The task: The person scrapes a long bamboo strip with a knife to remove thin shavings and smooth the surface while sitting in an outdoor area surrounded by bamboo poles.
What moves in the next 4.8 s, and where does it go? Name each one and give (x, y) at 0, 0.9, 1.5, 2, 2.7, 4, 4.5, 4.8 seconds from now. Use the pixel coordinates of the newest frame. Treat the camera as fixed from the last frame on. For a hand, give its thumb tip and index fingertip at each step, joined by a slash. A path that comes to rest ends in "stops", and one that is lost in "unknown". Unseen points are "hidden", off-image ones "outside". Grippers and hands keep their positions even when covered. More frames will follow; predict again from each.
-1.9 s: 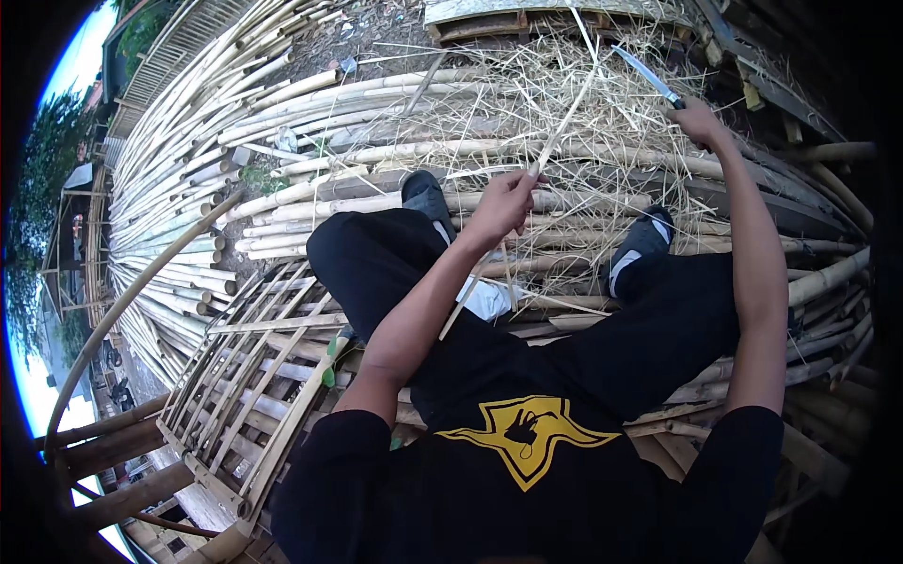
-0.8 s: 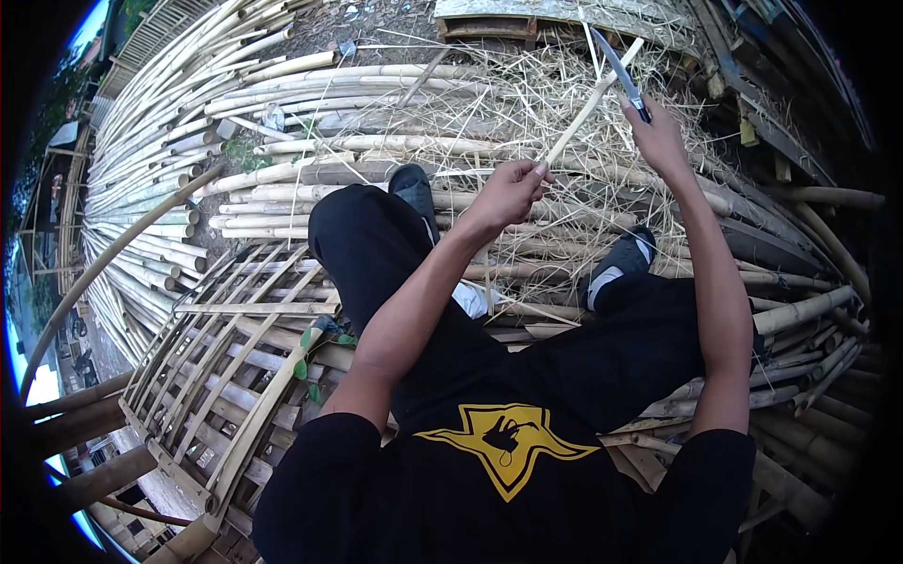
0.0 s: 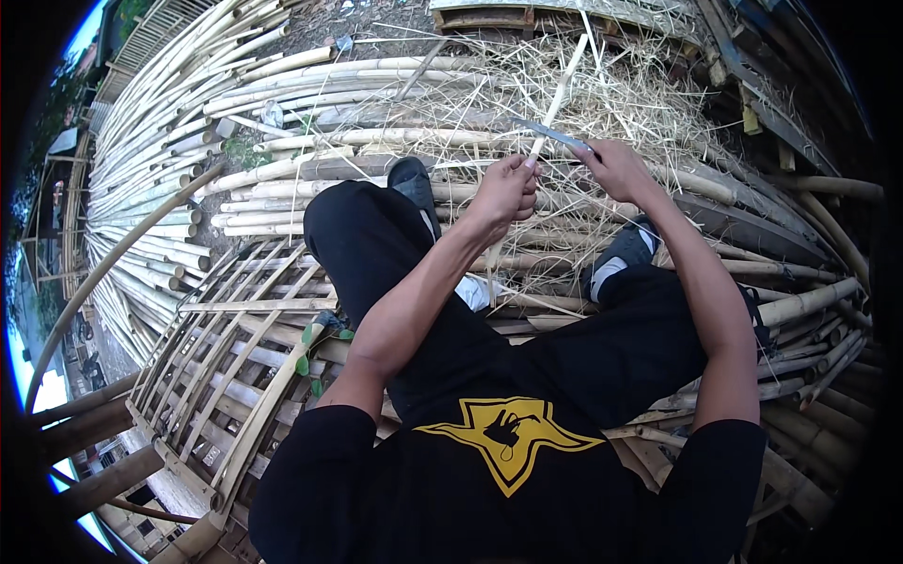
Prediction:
thin bamboo strip: (535, 152) (542, 158) (532, 160) (534, 181) (529, 195) (536, 191) (538, 187) (539, 197)
knife with black handle: (571, 142) (592, 116) (714, 88) (556, 172) (550, 187) (554, 180) (551, 183) (593, 166)
left hand: (532, 161)/(538, 176) (536, 168)/(537, 184) (528, 178)/(533, 194) (539, 186)/(534, 185) (533, 192)/(534, 196) (537, 194)/(534, 210) (538, 192)/(535, 208) (536, 200)/(531, 210)
right hand: (577, 149)/(594, 163) (591, 124)/(603, 154) (711, 98)/(716, 116) (568, 180)/(588, 179) (565, 195)/(580, 204) (563, 188)/(589, 205) (565, 191)/(594, 203) (598, 171)/(620, 184)

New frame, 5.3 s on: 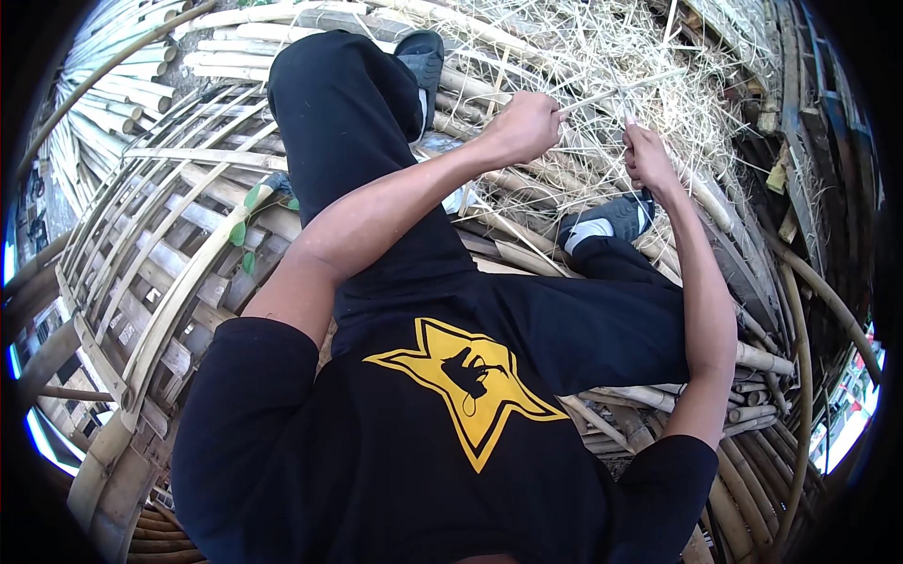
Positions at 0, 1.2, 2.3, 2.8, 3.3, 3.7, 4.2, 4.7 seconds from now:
thin bamboo strip: (563, 111) (565, 122) (573, 118) (566, 103) (562, 119) (561, 113) (561, 133) (572, 104)
knife with black handle: (628, 120) (635, 111) (601, 110) (593, 88) (605, 94) (599, 96) (603, 93) (623, 93)
left hand: (562, 115)/(552, 127) (562, 126)/(551, 133) (600, 102)/(589, 124) (600, 78)/(579, 110) (595, 95)/(562, 127) (602, 111)/(562, 136) (583, 84)/(583, 120) (585, 76)/(590, 98)
right hand: (625, 123)/(625, 152) (644, 124)/(659, 147) (606, 118)/(615, 131) (602, 104)/(612, 111) (623, 84)/(628, 97) (606, 112)/(617, 118) (613, 90)/(624, 103) (620, 94)/(626, 117)

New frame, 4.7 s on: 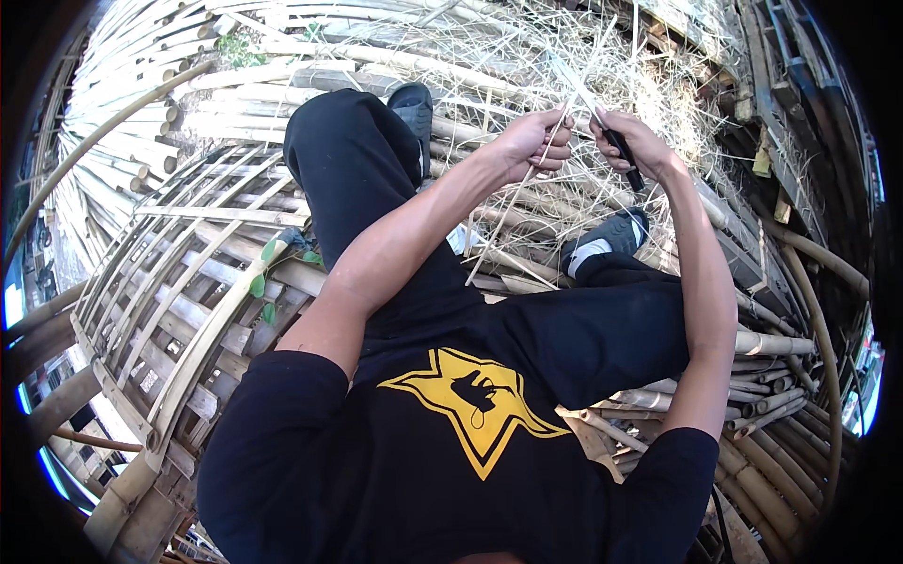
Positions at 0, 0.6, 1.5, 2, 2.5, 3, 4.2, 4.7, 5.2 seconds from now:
thin bamboo strip: (552, 135) (541, 136) (537, 151) (532, 139) (534, 146) (532, 150) (547, 150) (542, 145) (538, 139)
knife with black handle: (597, 116) (586, 98) (576, 110) (584, 113) (573, 117) (570, 120) (595, 125) (610, 114) (578, 124)
left hand: (560, 106)/(567, 126) (556, 109)/(557, 123) (549, 127)/(553, 149) (553, 122)/(548, 145) (547, 144)/(537, 149) (538, 151)/(531, 157) (554, 156)/(548, 159) (554, 142)/(539, 157) (551, 134)/(537, 148)
right hand: (594, 117)/(603, 137) (591, 112)/(598, 122) (586, 116)/(603, 119) (586, 118)/(597, 144) (582, 124)/(599, 131) (577, 124)/(598, 133) (601, 139)/(614, 146) (606, 130)/(621, 142) (586, 131)/(596, 148)

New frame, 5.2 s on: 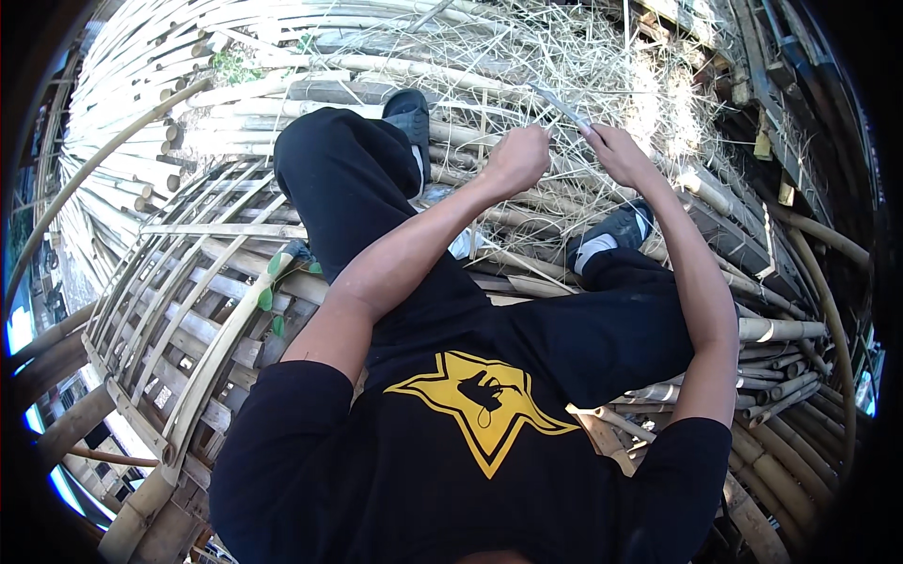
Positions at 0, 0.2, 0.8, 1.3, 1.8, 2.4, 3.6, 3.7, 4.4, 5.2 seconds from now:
thin bamboo strip: (536, 138) (540, 139) (546, 146) (519, 175) (511, 146) (561, 147) (466, 35) (466, 35) (532, 145) (563, 129)
knife with black handle: (576, 120) (596, 115) (606, 117) (692, 133) (657, 103) (618, 112) (595, 115) (595, 114) (671, 97) (582, 125)
left hand: (549, 132)/(536, 147) (552, 137)/(539, 150) (552, 147)/(539, 157) (520, 175)/(510, 184) (519, 132)/(516, 159) (579, 134)/(593, 150) (513, 51)/(525, 70) (509, 50)/(524, 72) (561, 156)/(530, 160) (567, 135)/(554, 144)
right hand: (584, 127)/(595, 143) (598, 124)/(609, 139) (617, 126)/(628, 144) (693, 140)/(697, 159) (662, 125)/(676, 131) (594, 99)/(603, 122) (578, 112)/(584, 128) (577, 113)/(584, 129) (674, 120)/(689, 115) (583, 140)/(603, 152)

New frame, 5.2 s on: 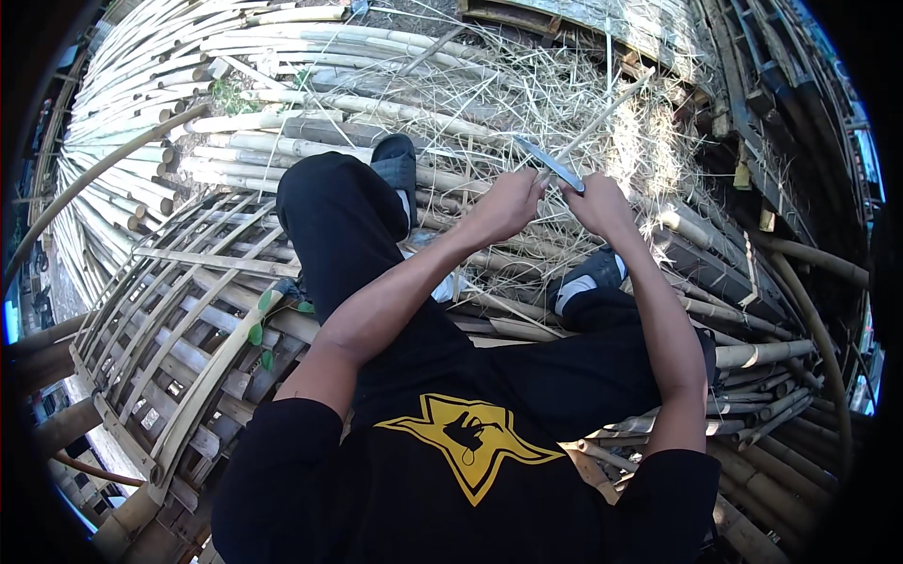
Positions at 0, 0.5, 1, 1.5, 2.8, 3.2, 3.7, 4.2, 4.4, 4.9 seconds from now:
knife with black handle: (562, 172) (558, 184) (645, 142) (554, 190) (635, 148) (551, 196) (676, 167) (555, 166) (544, 171) (549, 171)
left hand: (546, 183)/(534, 192) (542, 196)/(536, 202) (533, 182)/(528, 198) (550, 195)/(547, 212) (536, 187)/(541, 211) (542, 199)/(543, 217) (530, 203)/(525, 224) (541, 181)/(538, 193) (547, 185)/(545, 184) (526, 187)/(518, 193)
right hand: (563, 187)/(582, 197) (574, 198)/(583, 199) (633, 154)/(645, 173) (562, 209)/(577, 218) (636, 176)/(645, 189) (566, 218)/(578, 223) (669, 183)/(676, 191) (569, 184)/(578, 188) (564, 187)/(571, 190) (562, 179)/(573, 192)

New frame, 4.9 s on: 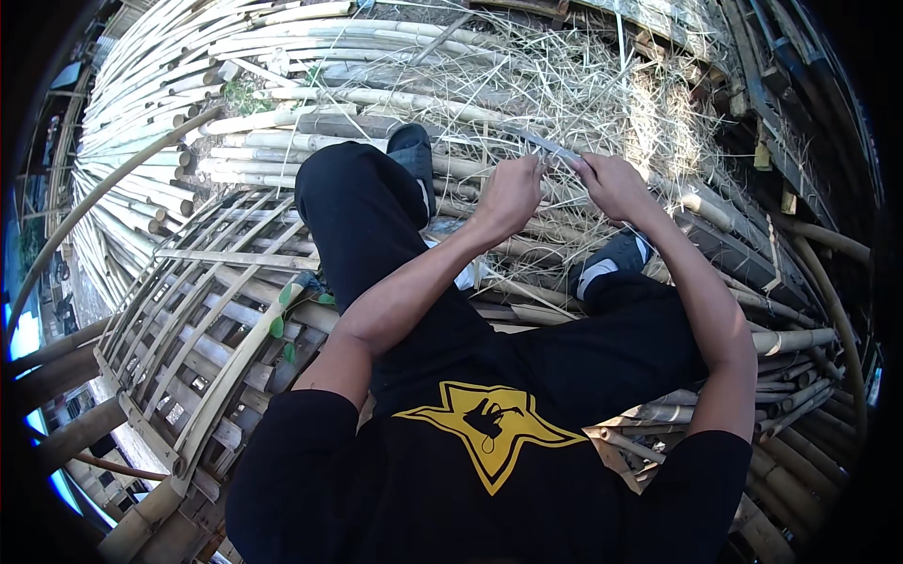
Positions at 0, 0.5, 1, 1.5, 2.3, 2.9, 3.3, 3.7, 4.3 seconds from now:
thin bamboo strip: (540, 159) (537, 157) (538, 159) (523, 167) (544, 161) (527, 164) (560, 162) (588, 162) (563, 145)
knife with black handle: (563, 154) (555, 166) (558, 158) (663, 112) (566, 161) (731, 122) (654, 124) (635, 122) (589, 142)
left hand: (540, 171)/(533, 177) (542, 164)/(531, 171) (545, 162)/(534, 168) (524, 171)/(514, 177) (546, 168)/(535, 172) (523, 175)/(512, 179) (562, 176)/(552, 195) (586, 172)/(591, 187) (560, 154)/(561, 158)
right hand: (576, 161)/(589, 174) (560, 172)/(574, 190) (565, 166)/(578, 186) (671, 128)/(674, 151) (576, 167)/(591, 181) (730, 136)/(724, 155) (639, 110)/(636, 127) (610, 121)/(622, 145) (606, 153)/(619, 163)

